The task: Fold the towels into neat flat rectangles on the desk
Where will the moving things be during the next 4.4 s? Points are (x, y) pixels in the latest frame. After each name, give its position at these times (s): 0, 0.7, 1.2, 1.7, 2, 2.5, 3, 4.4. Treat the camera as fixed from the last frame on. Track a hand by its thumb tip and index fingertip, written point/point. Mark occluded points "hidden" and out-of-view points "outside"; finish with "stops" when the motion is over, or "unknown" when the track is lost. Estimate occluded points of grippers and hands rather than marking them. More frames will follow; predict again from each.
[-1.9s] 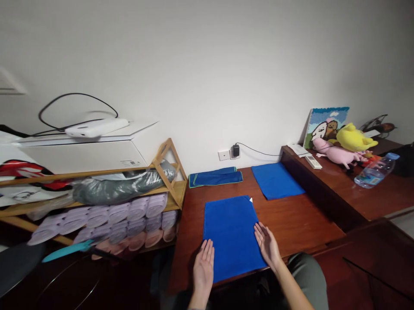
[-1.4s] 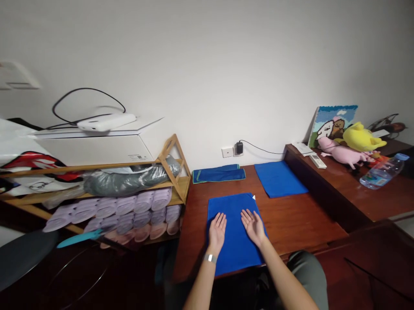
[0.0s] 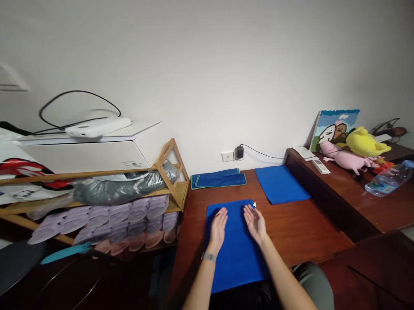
left hand: (219, 216)/(221, 211) (222, 204)/(222, 200) (216, 202)/(219, 198) (205, 205)/(205, 200) (220, 221)/(222, 216) (213, 239)/(217, 232) (225, 233)/(230, 225) (220, 246)/(224, 238)
right hand: (254, 209)/(252, 207) (245, 201)/(244, 200) (247, 198)/(245, 195) (253, 193)/(253, 192) (247, 216)/(244, 214) (260, 228)/(256, 223) (257, 226)/(252, 223) (265, 238)/(257, 233)

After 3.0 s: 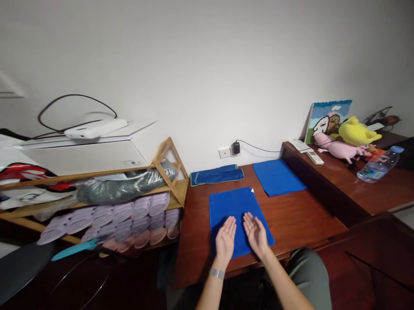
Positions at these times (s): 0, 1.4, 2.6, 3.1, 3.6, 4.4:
left hand: (225, 224)/(229, 217) (219, 236)/(223, 229) (208, 240)/(210, 235) (217, 227)/(219, 224) (232, 232)/(233, 224) (217, 224)/(220, 217)
right hand: (254, 216)/(249, 214) (262, 226)/(255, 223) (274, 226)/(268, 222) (271, 220)/(264, 217) (251, 221)/(246, 215) (255, 213)/(249, 210)

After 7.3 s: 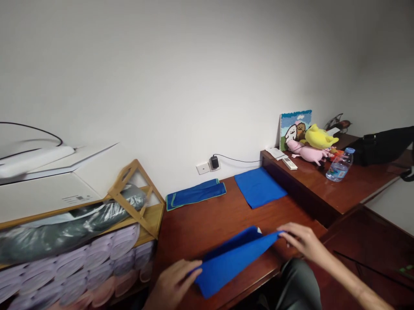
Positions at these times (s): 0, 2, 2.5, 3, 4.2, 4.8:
blue towel with white tag: (234, 259) (261, 191) (256, 191) stops
blue towel with green trim: (196, 195) (196, 195) (196, 195) (196, 195) (210, 245) (208, 250)
right hand: (281, 235)/(275, 232) (288, 197)/(286, 198) (258, 212)/(256, 207) (249, 204)/(251, 197) (224, 267)/(223, 264) (227, 225)/(227, 227)

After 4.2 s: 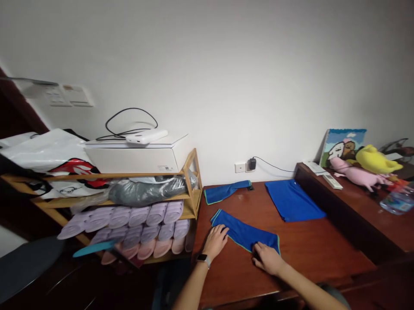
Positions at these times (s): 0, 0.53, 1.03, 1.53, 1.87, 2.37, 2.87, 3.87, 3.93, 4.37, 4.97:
blue towel with green trim: (245, 234) (248, 236) (260, 233) (267, 238) (283, 224) (300, 232) (280, 259) (254, 249) stops
left hand: (225, 234)/(230, 229) (226, 219)/(229, 218) (228, 189)/(225, 193) (261, 208)/(252, 194) (246, 238)/(243, 235) (193, 228)/(188, 232) (208, 214)/(201, 219) (216, 202)/(217, 199) (216, 199)/(216, 196) (220, 221)/(219, 213) (221, 220)/(217, 213)
right hand: (255, 259)/(253, 255) (265, 220)/(263, 222) (279, 201)/(280, 202) (260, 191)/(258, 189) (322, 161)/(313, 167) outside/(409, 204) (359, 208)/(354, 214) (295, 223)/(294, 220) (293, 228)/(292, 224) (293, 229)/(291, 224) (282, 211)/(280, 205)

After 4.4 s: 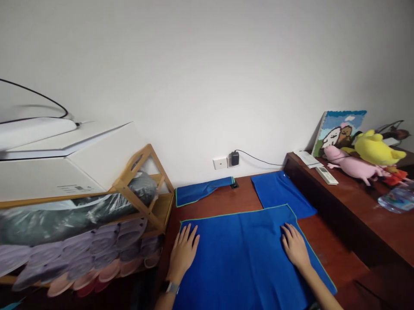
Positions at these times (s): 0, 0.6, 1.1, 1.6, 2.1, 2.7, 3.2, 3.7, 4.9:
blue towel with green trim: (243, 258) (243, 258) (243, 258) (243, 258) (243, 258) (243, 258) (243, 258) (243, 258) (230, 265)
left hand: (196, 235)/(195, 224) (197, 234)/(194, 223) (206, 234)/(205, 221) (202, 249)/(201, 234) (194, 268)/(197, 252) (157, 272)/(166, 252) (183, 276)/(188, 257) (217, 291)/(222, 275) unknown
right hand: (282, 235)/(280, 227) (270, 214)/(268, 205) (262, 217)/(260, 205) (249, 240)/(246, 225) (274, 236)/(270, 225) (312, 228)/(299, 223) (288, 246)/(281, 242) (279, 269)/(270, 261) (288, 205)/(287, 206)

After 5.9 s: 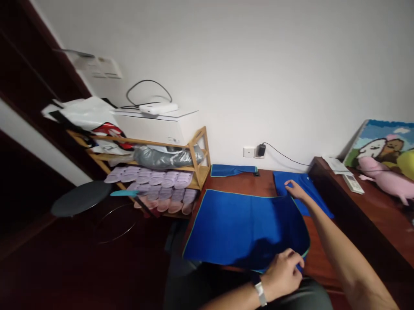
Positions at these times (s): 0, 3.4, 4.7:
blue towel with green trim: (246, 226) (237, 237) (238, 219)
left hand: (301, 266)/(311, 267) (196, 182)/(194, 179) (220, 229)/(225, 221)
right hand: (283, 187)/(283, 187) (304, 208)/(304, 205) (253, 232)/(252, 223)

